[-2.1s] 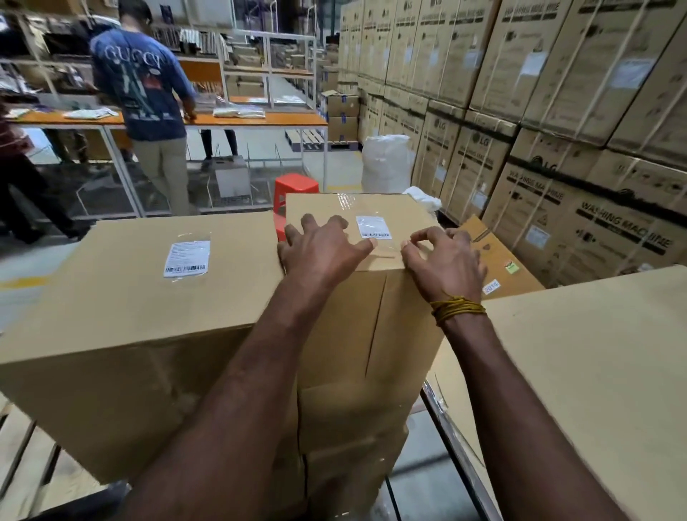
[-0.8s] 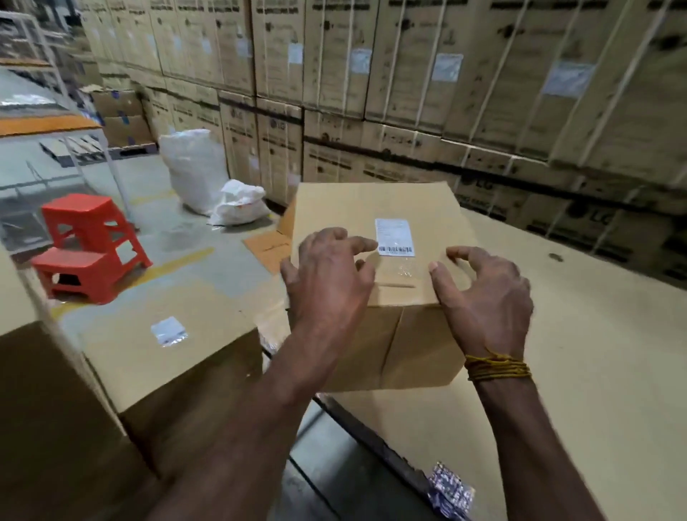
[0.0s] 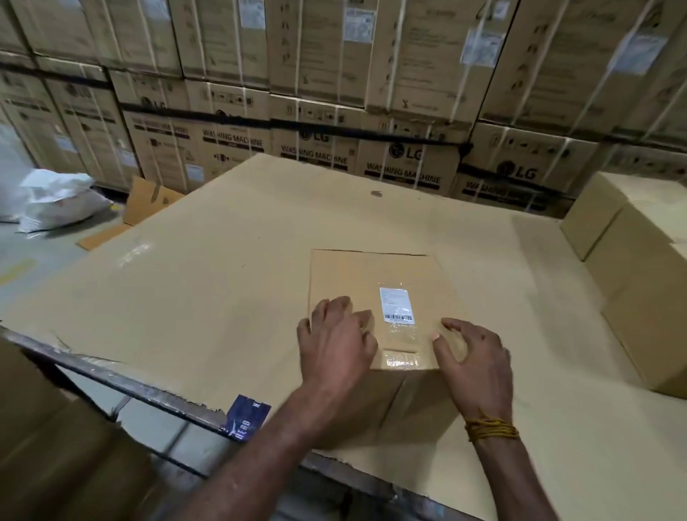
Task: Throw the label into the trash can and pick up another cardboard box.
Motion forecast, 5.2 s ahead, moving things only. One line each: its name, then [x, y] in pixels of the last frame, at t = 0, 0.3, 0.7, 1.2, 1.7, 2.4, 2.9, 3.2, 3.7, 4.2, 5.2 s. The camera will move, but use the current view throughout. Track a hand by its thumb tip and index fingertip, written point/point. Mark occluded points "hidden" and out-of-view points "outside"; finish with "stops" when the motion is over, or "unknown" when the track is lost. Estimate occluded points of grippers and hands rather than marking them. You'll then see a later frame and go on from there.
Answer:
small cardboard box: [384, 344] [389, 340] [387, 333] [380, 325] [380, 320] [389, 332] stops
left hand: [363, 329]/[369, 312] [370, 319]/[374, 294] [369, 293]/[368, 270] [365, 264]/[374, 256] stops
right hand: [435, 338]/[441, 324] [446, 329]/[452, 311] [417, 294]/[413, 280] [404, 284]/[392, 275] [403, 282]/[396, 277] [403, 284]/[392, 275] [402, 283]/[390, 275] [402, 284]/[393, 275] [402, 284]/[394, 279] [402, 283]/[390, 279] [401, 283]/[387, 275]

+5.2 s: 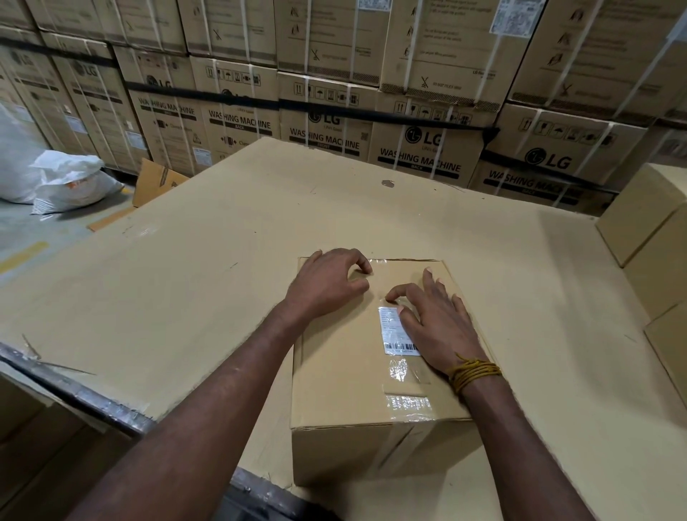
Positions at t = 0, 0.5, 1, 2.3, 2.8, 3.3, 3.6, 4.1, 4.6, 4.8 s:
left hand: [361, 278]/[368, 269] [361, 278]/[367, 270] [361, 278]/[368, 269] [362, 278]/[369, 268] [361, 278]/[367, 268] [361, 278]/[367, 269] [361, 279]/[368, 271] [362, 280]/[367, 272] [371, 276]/[383, 288] [388, 306]/[381, 317]
right hand: [403, 306]/[387, 294] [404, 306]/[393, 294] [404, 306]/[390, 289] [404, 306]/[390, 293] [404, 307]/[391, 290] [400, 307]/[394, 298] [403, 304]/[393, 295] [409, 298]/[403, 300] [414, 285]/[410, 286] [417, 283]/[412, 283]

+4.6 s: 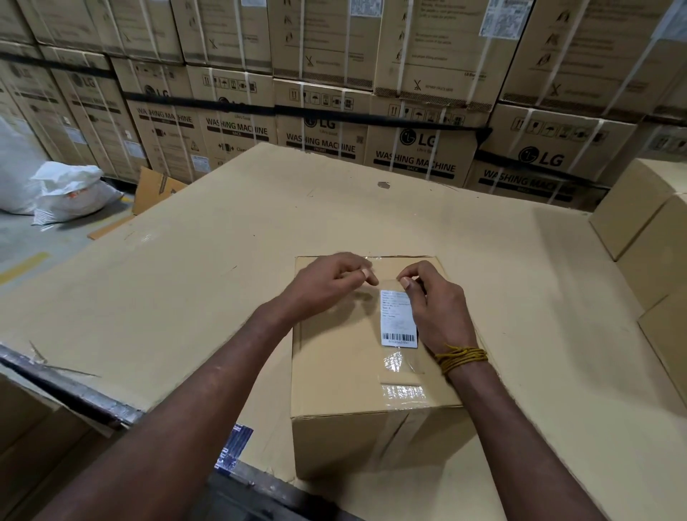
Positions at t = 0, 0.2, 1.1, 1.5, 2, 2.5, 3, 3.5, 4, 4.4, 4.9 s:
white barcode label with clear tape: [398, 318] [398, 317] [361, 247] [357, 254] [359, 258] [360, 262] stops
left hand: [365, 272]/[377, 283] [382, 300]/[375, 310] [350, 242]/[353, 249] [344, 245]/[352, 240] [349, 248]/[359, 242] [346, 252]/[357, 236] [347, 253]/[360, 241] [345, 249]/[358, 242] [347, 251]/[359, 243] stops
right hand: [407, 280]/[403, 281] [410, 277]/[405, 278] [382, 317]/[385, 287] [367, 322]/[377, 287] [364, 315]/[382, 280] [344, 345]/[360, 299] [350, 355]/[368, 305] [354, 374]/[365, 317] [361, 368]/[360, 317] [348, 375]/[353, 318] [362, 354]/[368, 309]

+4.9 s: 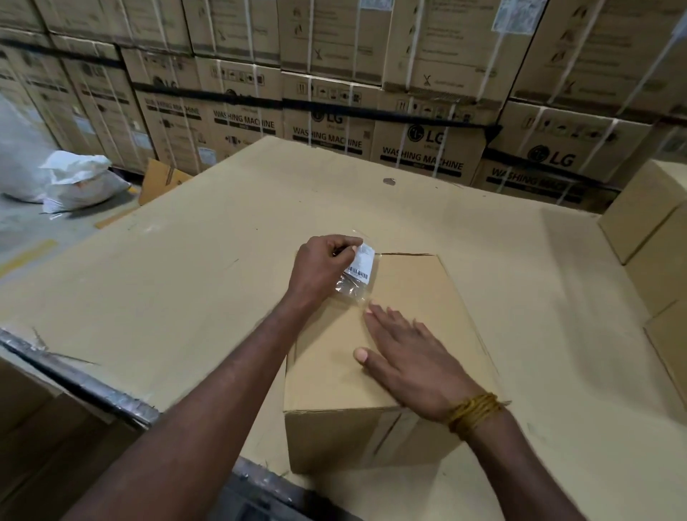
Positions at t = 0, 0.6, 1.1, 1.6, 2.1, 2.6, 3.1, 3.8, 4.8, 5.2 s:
small cardboard box: [381, 360] [381, 360] [381, 360] [381, 360] [380, 361] [426, 411] [625, 518] outside outside outside
white barcode label with clear tape: [360, 263] [358, 264] [359, 264] [358, 264] [320, 290] [388, 347] [619, 430] outside outside outside
left hand: [350, 248]/[359, 241] [349, 248]/[360, 241] [349, 248]/[359, 242] [347, 258]/[361, 249] [320, 295]/[324, 277] [379, 357]/[398, 341] [619, 447]/[658, 450] outside outside outside
right hand: [358, 352]/[366, 306] [390, 308]/[412, 276] [434, 295]/[465, 278] [426, 293]/[444, 277] [433, 333]/[454, 312] [494, 413]/[517, 388] outside outside outside outside

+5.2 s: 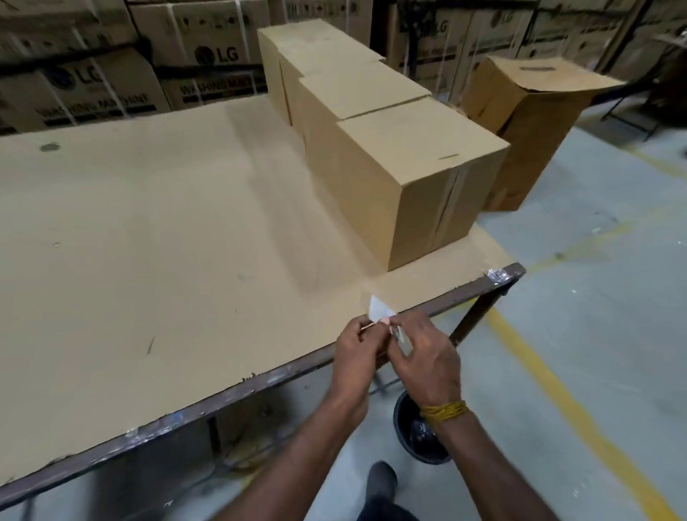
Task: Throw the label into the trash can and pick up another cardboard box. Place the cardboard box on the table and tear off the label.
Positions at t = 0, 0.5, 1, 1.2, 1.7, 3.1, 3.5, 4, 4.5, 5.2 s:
white barcode label with clear tape: [382, 314] [441, 410] [456, 415] [454, 395] [454, 395] hidden hidden hidden hidden hidden
left hand: [384, 322]/[389, 324] [432, 416]/[432, 416] [452, 425]/[450, 427] [438, 428]/[436, 430] [428, 433]/[424, 433] outside outside unknown
right hand: [390, 331]/[392, 323] [439, 427]/[437, 434] [453, 431]/[450, 434] [445, 431]/[441, 433] [437, 440]/[434, 442] outside outside unknown

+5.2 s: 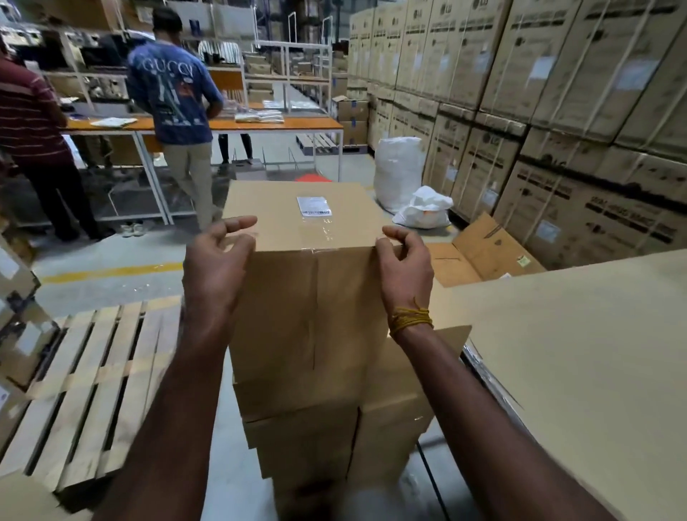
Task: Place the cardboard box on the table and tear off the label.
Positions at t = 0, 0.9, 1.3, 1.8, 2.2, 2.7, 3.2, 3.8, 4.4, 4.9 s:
larger cardboard box with label: [309, 285] outside outside outside outside stops
left hand: [249, 235]/[249, 214] outside outside outside outside outside outside outside outside outside
right hand: [383, 238]/[384, 227] outside outside outside outside outside outside outside outside outside

